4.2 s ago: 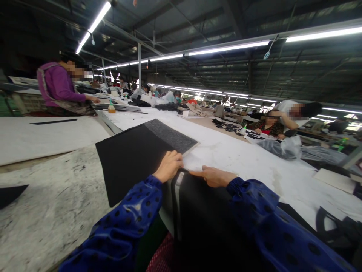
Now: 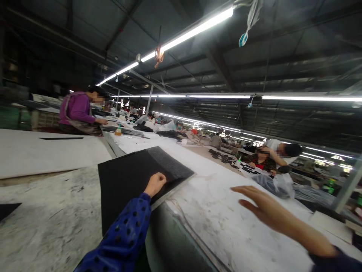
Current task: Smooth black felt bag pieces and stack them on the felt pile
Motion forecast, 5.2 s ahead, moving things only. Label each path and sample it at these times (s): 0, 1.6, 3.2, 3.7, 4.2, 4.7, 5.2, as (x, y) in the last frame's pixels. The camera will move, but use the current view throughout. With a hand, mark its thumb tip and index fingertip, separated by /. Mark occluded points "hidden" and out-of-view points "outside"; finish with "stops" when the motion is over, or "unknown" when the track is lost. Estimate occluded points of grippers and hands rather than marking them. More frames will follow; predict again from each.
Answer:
black felt bag panel: (129, 185) (138, 185) (226, 212) outside outside outside outside
left hand: (164, 179)/(166, 181) (89, 165)/(86, 167) unknown
right hand: (242, 200)/(233, 191) (178, 175)/(175, 170) (235, 165)/(230, 155) (315, 207)/(318, 214) (282, 249)/(281, 252) (285, 248)/(282, 249) (294, 249)/(283, 242)

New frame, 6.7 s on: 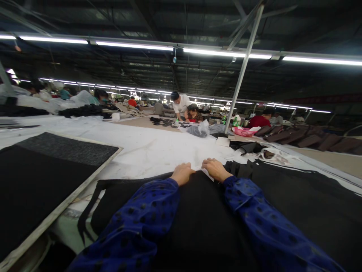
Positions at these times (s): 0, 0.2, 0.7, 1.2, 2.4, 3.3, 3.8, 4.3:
black felt bag panel: (195, 221) (195, 220) (187, 222) (185, 221) (165, 222) (148, 225) (167, 215) (173, 211)
left hand: (191, 172)/(196, 173) (191, 173)/(197, 173) (167, 174)/(171, 177) (167, 175)/(171, 179) (140, 180)/(147, 184) (114, 183)/(119, 185) (114, 182)/(119, 184) (114, 180)/(120, 182)
right hand: (207, 167)/(203, 169) (207, 167)/(197, 168) (207, 173)/(195, 174) (200, 174)/(190, 175) (175, 178)/(163, 179) (150, 182)/(137, 184) (185, 165)/(183, 162) (200, 175)/(204, 174)

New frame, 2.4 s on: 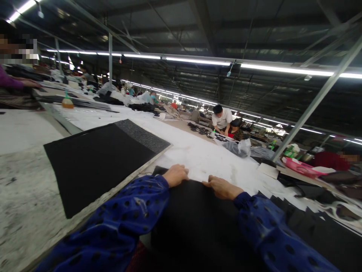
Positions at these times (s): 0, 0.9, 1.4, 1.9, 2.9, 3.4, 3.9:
black felt bag panel: (198, 225) (185, 220) (200, 219) (207, 219) (275, 231) (242, 239) (236, 243)
left hand: (184, 178)/(188, 183) (166, 171)/(168, 174) (166, 170)/(167, 173) (167, 169)/(169, 172) (200, 182)/(204, 183) (196, 188)/(199, 190) (185, 185)/(188, 186)
right hand: (214, 188)/(201, 185) (193, 182)/(180, 179) (225, 180)/(222, 176) (240, 197)/(243, 197) unknown

